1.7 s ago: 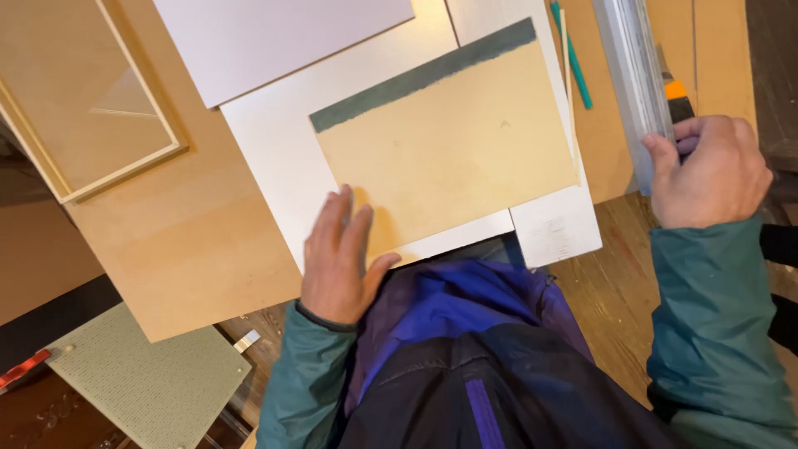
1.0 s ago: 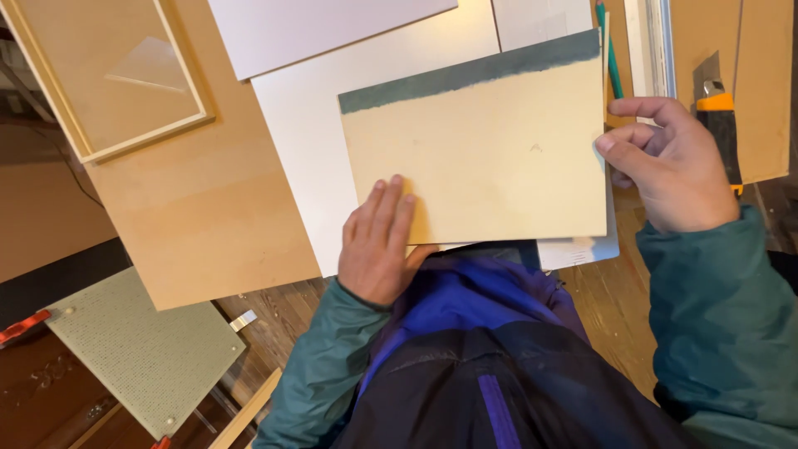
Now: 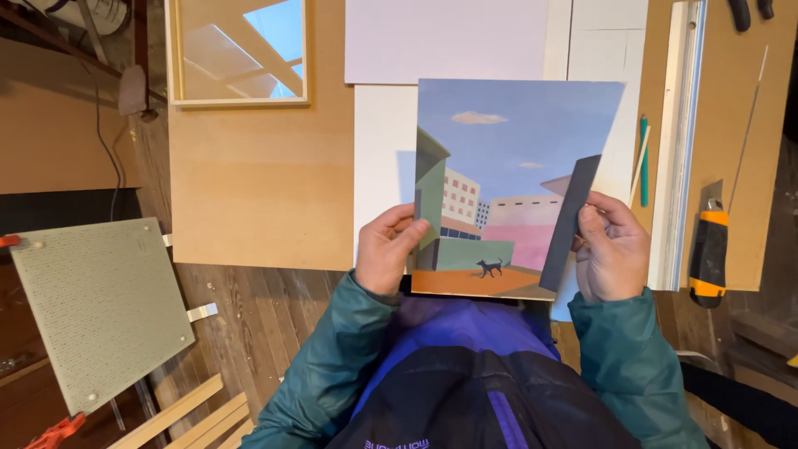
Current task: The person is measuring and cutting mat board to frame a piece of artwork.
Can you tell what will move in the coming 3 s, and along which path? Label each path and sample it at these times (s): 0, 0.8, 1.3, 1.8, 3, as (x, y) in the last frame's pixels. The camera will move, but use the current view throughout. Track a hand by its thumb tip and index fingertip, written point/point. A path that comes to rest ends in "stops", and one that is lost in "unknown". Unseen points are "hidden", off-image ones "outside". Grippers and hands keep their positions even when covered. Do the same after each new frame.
painting of a street with a dog (tan back with green stripe): (505, 187) (484, 174) stops
left hand: (422, 224)/(426, 207) (403, 188)/(412, 180) stops
right hand: (588, 209)/(582, 194) (565, 187)/(556, 173) (566, 192)/(557, 179) (567, 193)/(558, 180) (562, 194)/(550, 179)

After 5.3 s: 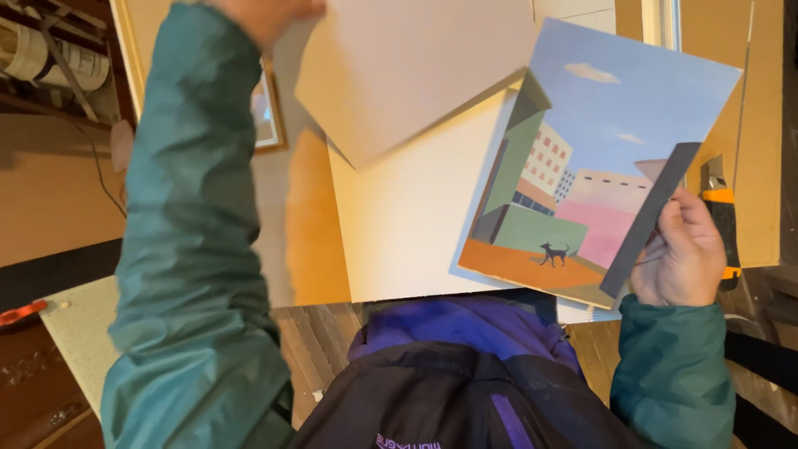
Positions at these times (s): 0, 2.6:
painting of a street with a dog (tan back with green stripe): (592, 168) (520, 94)
right hand: (673, 203)/(658, 192) (515, 113)/(535, 94)

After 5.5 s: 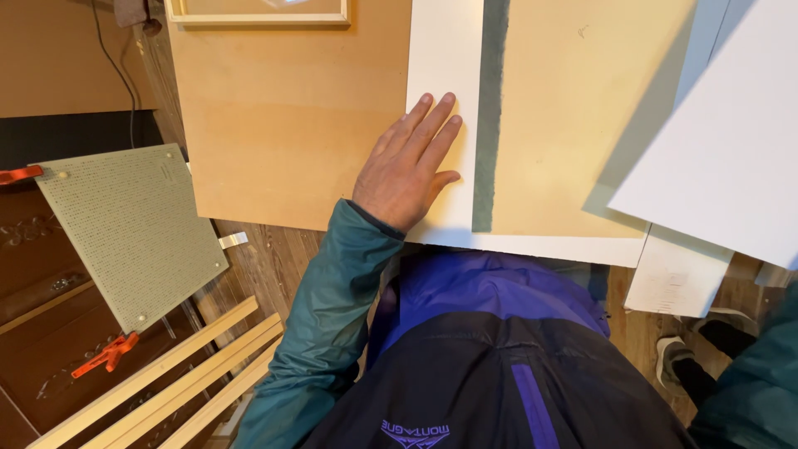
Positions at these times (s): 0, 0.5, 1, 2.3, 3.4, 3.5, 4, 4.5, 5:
painting of a street with a dog (tan back with green stripe): (567, 112) (567, 112) (567, 112) (567, 112) (559, 248) (558, 249) outside (569, 249) (543, 254)
pale lilac-white mat board: hidden (614, 108) (736, 90) (564, 109) (581, 113) (579, 111) outside (616, 87) (549, 103)
left hand: (458, 179)/(456, 116) (457, 185)/(462, 116) (476, 217)/(487, 151) (465, 199)/(478, 138) (463, 201)/(479, 141) (465, 203)/(479, 141) (462, 188)/(451, 117) (465, 165)/(470, 113) (438, 168)/(433, 120)

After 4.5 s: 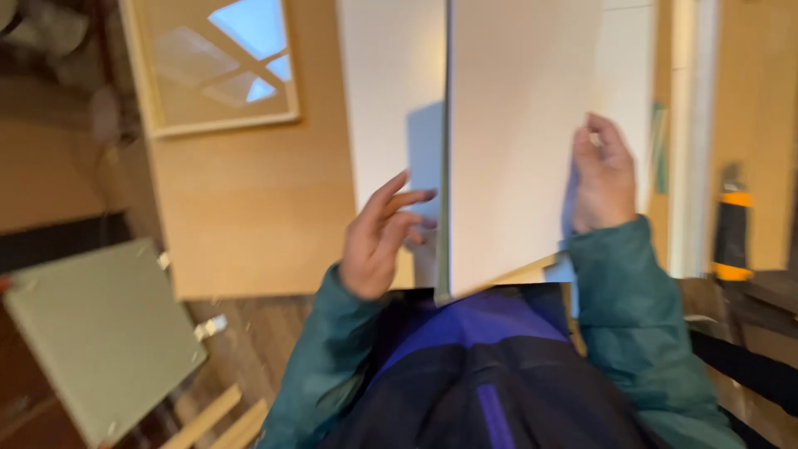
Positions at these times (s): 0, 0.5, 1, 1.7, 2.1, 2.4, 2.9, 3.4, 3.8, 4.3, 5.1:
painting of a street with a dog (tan back with green stripe): (511, 274) (487, 283) (635, 211) (547, 200) stops
pale lilac-white mat board: (517, 137) (463, 158) (524, 194) (470, 162) (472, 163) (472, 166) (472, 166) (472, 168) (470, 167) (476, 168) (476, 142)
left hand: (404, 217)/(402, 174) (385, 221)/(375, 182) (365, 277)/(374, 270) (388, 230)/(386, 185) (395, 223)/(393, 176) (395, 218)/(393, 165) (401, 209)/(398, 161) (401, 211)/(397, 160) (402, 212)/(395, 160) (405, 203)/(396, 155) (400, 209)/(403, 172)
right hand: (577, 134)/(572, 121) (537, 165)/(548, 133) (454, 131)/(439, 139) (561, 159)/(567, 136) (561, 178)/(563, 162) (565, 172)/(570, 160) (548, 185)/(557, 173) (546, 184)/(557, 171) (550, 181)/(560, 167) stops

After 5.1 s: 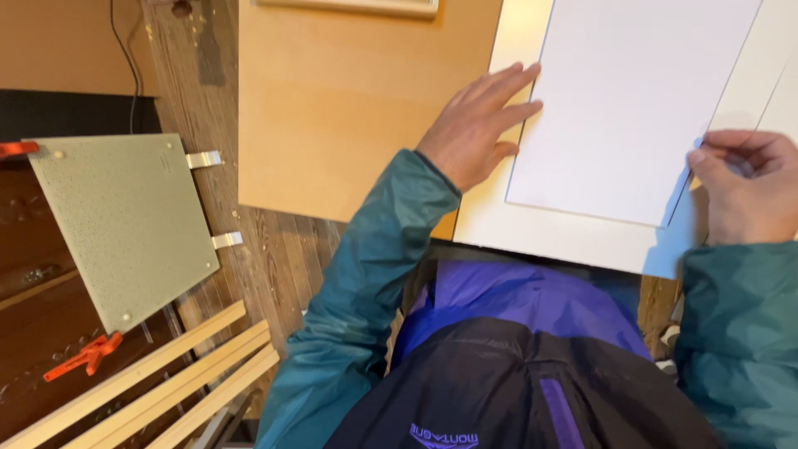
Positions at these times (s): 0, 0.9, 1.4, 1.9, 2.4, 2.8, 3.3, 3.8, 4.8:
pale lilac-white mat board: (626, 94) (635, 86) (618, 117) (612, 118) (611, 119) (615, 122) (640, 89) stops
left hand: (514, 151)/(538, 106) (520, 152)/(549, 104) (518, 150)/(546, 102) (516, 146)/(544, 99) (517, 148)/(546, 100) (519, 147)/(546, 99) (526, 126)/(549, 81) (578, 180)/(603, 128) (576, 188)/(597, 136)
right hand: (699, 156)/(719, 146) (699, 160)/(719, 150) (699, 157)/(717, 141) (694, 153)/(713, 136) (692, 154)/(712, 139) (708, 152)/(721, 141) (763, 148)/(773, 138) (774, 153)/(773, 139) (760, 137)/(754, 125)

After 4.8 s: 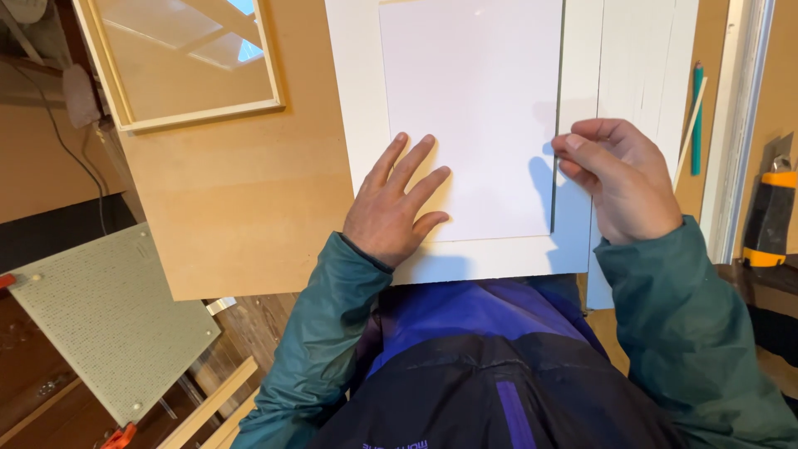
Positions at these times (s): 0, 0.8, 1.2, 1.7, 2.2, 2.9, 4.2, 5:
painting of a street with a dog (tan back with green stripe): (556, 118) (563, 111) (578, 91) (496, 188) (480, 196) (475, 176) (476, 168) (492, 172)
pale lilac-white mat board: (474, 118) (476, 123) (482, 124) (482, 293) (480, 300) (475, 284) (479, 280) hidden
left hand: (447, 218)/(446, 171) (446, 219)/(445, 173) (436, 202)/(420, 156) (345, 163)/(341, 156) (368, 195)/(360, 165) (376, 187)/(369, 156) (386, 196)/(374, 157) (426, 278)/(396, 221)
right hand: (575, 140)/(576, 125) (585, 125)/(583, 114) (563, 134)/(569, 115) (611, 151)/(618, 132) (614, 192)/(608, 173) (586, 177)/(579, 155) (582, 171)/(579, 149) (582, 180)/(601, 124)

